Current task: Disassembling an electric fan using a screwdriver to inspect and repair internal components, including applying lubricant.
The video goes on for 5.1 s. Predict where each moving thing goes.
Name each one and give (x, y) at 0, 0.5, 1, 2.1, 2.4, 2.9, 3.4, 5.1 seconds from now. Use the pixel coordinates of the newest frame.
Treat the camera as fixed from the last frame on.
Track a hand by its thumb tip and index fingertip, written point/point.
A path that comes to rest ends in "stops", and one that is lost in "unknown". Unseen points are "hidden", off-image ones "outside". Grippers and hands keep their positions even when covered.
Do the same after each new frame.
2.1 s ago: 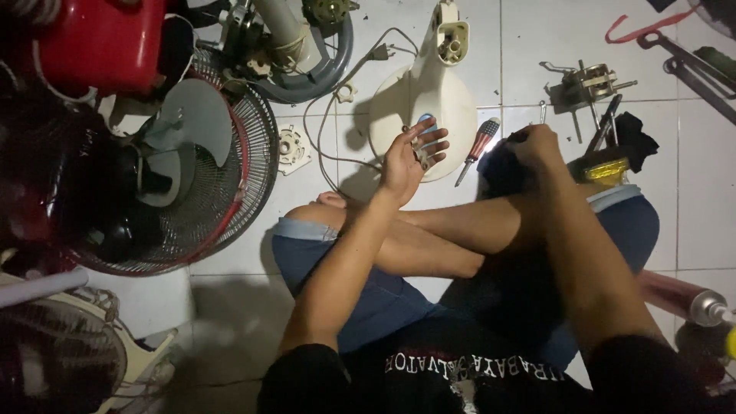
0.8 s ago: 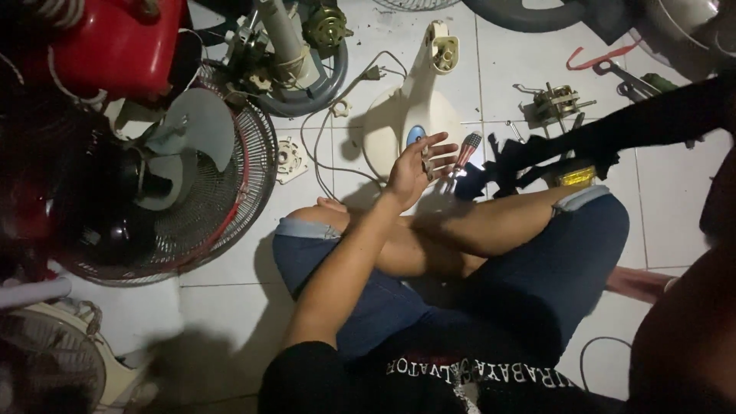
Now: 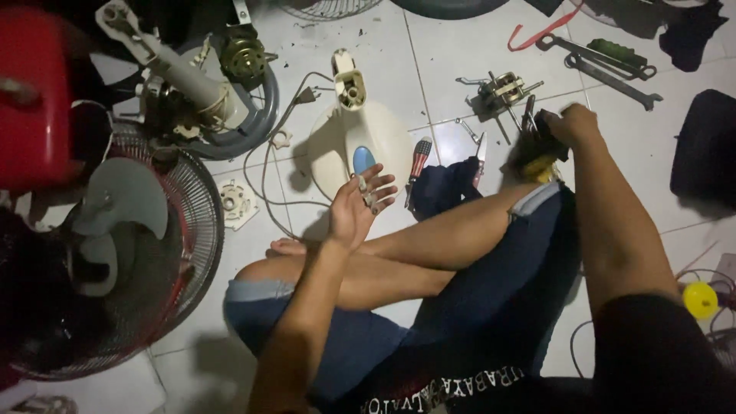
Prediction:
small flat metal link: (367, 193) (373, 178) (372, 179) hidden hidden hidden (381, 191) (358, 201)
small black rag: (547, 129) (580, 104) (400, 193) (191, 221) (207, 209) (349, 200) (381, 209) (355, 201)
red lubricant spray can: (613, 275) (613, 275) (613, 275) (613, 275) (613, 275) (613, 275) (613, 275) (626, 262)
left hand: (355, 175)/(380, 165) (358, 163)/(385, 155) (342, 169)/(391, 151) (160, 210)/(188, 182) (178, 198)/(201, 175) (359, 202)/(351, 189) (390, 218)/(390, 178) (343, 198)/(374, 162)
right hand: (551, 116)/(563, 115) (586, 96)/(596, 101) (411, 195)/(418, 195) (343, 240)/(345, 233) (318, 233)/(321, 227) (376, 199)/(370, 193) (378, 196)/(384, 187) (633, 258)/(635, 262)

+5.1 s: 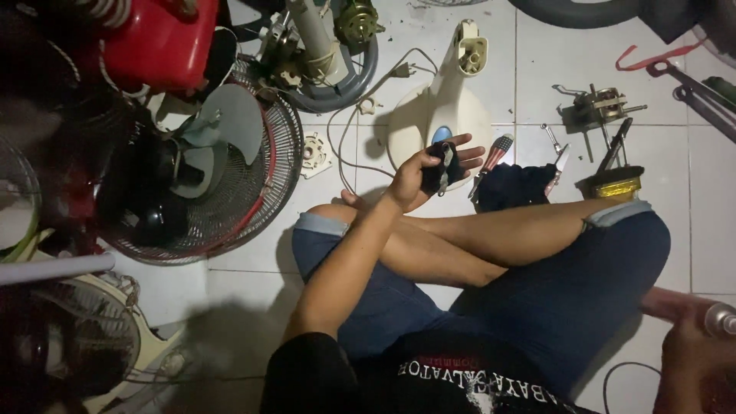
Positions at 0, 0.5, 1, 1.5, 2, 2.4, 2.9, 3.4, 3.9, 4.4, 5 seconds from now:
small flat metal link: (445, 168) (436, 155) (435, 157) (432, 155) (430, 154) (427, 148) (421, 146) (421, 148) stops
small black rag: (440, 168) (436, 155) (435, 154) (431, 155) (430, 154) (423, 149) (420, 145) (421, 146) stops
red lubricant spray can: (688, 310) (603, 279) (490, 237) (469, 234) (471, 236) (467, 243) (463, 248) (463, 240) stops
left hand: (433, 160)/(470, 136) (432, 158)/(459, 121) (432, 161)/(457, 121) (426, 163)/(453, 119) (425, 164)/(452, 121) (415, 154)/(445, 113) (416, 145)/(439, 111) (413, 142)/(440, 111) (414, 141)/(445, 114) stops

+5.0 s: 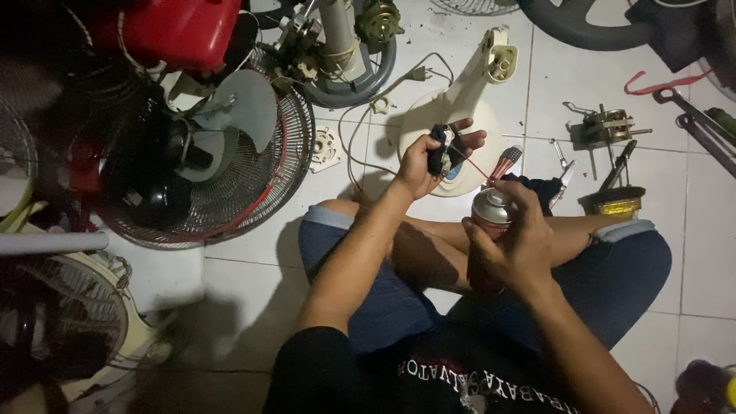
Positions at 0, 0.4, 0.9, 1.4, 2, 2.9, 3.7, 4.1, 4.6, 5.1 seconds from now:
small flat metal link: (446, 151) (447, 150) (445, 151) (444, 155) (445, 152) hidden (453, 136) (464, 146) (473, 149) (482, 151)
small black rag: (444, 151) (446, 150) (442, 151) (440, 153) (446, 154) (441, 151) (456, 152) (461, 160) (457, 170) (471, 166)
red lubricant spray can: (489, 233) (499, 239) (627, 297) (696, 329) (692, 326) (686, 322) stops
left hand: (435, 144)/(469, 119) (431, 137)/(470, 116) (425, 115)/(469, 121) (421, 121)/(466, 125) (435, 126)/(463, 126) (433, 121)/(450, 122) (441, 125)/(458, 121) (459, 132)/(470, 133) (471, 143)/(475, 143) (464, 155)/(461, 150)
right hand: (460, 222)/(500, 183) (473, 236)/(522, 190) unknown

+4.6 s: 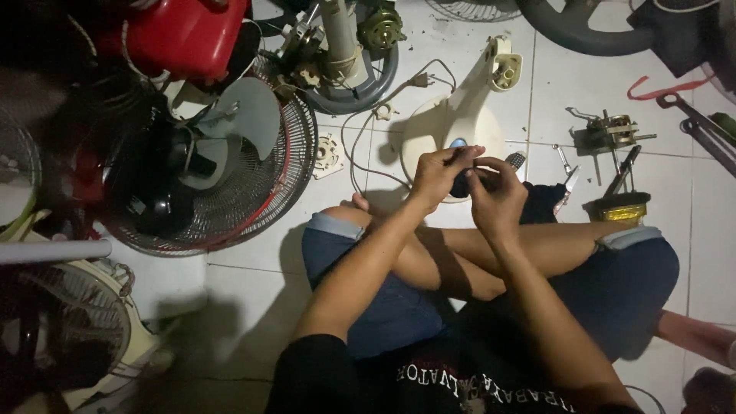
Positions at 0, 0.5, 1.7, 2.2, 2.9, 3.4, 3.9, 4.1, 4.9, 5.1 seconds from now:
small black rag: (460, 177) (474, 173) (472, 173) (474, 169) (474, 167) (474, 175) (477, 166) (475, 168) (477, 179) (475, 180)
left hand: (474, 150)/(479, 150) (468, 162)/(465, 157) (476, 148)/(475, 146) (474, 148)/(477, 140) (466, 148)/(470, 139) (476, 160)/(476, 146) (471, 148)/(472, 141) (470, 152)/(468, 145) (470, 164)/(472, 152) (469, 162)/(470, 153)
right hand: (470, 174)/(481, 162) (486, 169)/(494, 162) (481, 168)/(486, 162) (485, 166)/(487, 162) (489, 164)/(496, 156) (487, 170)/(492, 163) (489, 166)/(483, 163) (486, 171)/(486, 166) (490, 172)/(498, 166) (486, 175)/(496, 168)

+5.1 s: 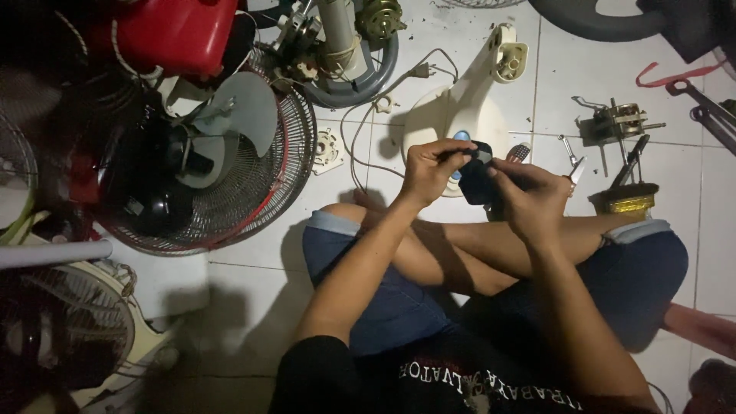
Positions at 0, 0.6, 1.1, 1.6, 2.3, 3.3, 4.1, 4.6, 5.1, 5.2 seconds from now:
small flat metal link: (484, 156) (485, 172) (488, 156) (483, 158) hidden hidden (493, 153) (485, 150) stops
left hand: (470, 157)/(471, 148) (471, 173)/(474, 162) (477, 161)/(475, 146) (475, 160)/(473, 144) (476, 157)/(477, 149) (472, 150)/(473, 143) (471, 148)/(474, 137) (482, 157)/(479, 140) (478, 158)/(471, 137) (477, 159)/(471, 139)
right hand: (488, 171)/(498, 164) (507, 187)/(499, 176) (491, 174)/(498, 166) (483, 173)/(492, 170) (483, 170)/(482, 177) (491, 172)/(495, 165) (492, 171)/(501, 159) (491, 171)/(497, 160) (493, 177)/(497, 165) (494, 178)/(499, 161)

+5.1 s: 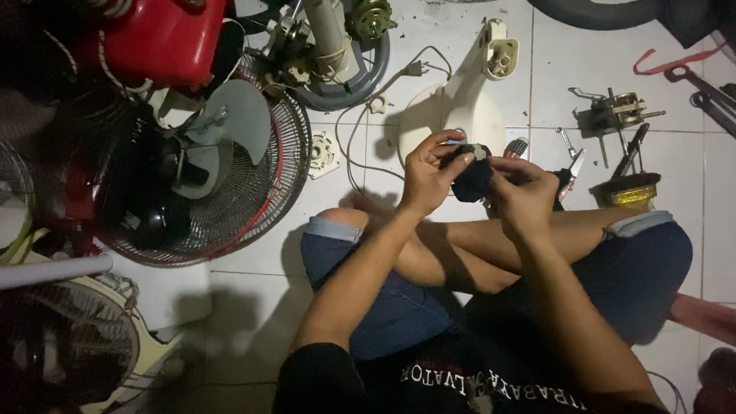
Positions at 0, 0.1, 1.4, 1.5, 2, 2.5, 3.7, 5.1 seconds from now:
small flat metal link: (478, 153) (479, 153) hidden hidden hidden (467, 160) (463, 151) (471, 152)
small black rag: (471, 176) (474, 177) (472, 176) (467, 173) (466, 162) (458, 159) (458, 157) (451, 164)
left hand: (471, 158)/(463, 136) (470, 158)/(463, 138) (480, 160)/(478, 147) (471, 154)/(468, 145) (447, 138)/(448, 127) (461, 145)/(459, 143) (460, 146)/(463, 151) (453, 140)/(458, 147)
right hand: (487, 175)/(491, 163) (489, 177)/(492, 160) (483, 180)/(488, 167) (473, 182)/(484, 165) (482, 179)/(501, 153) (474, 182)/(477, 170) (472, 173)/(476, 166) (475, 173)/(482, 165)

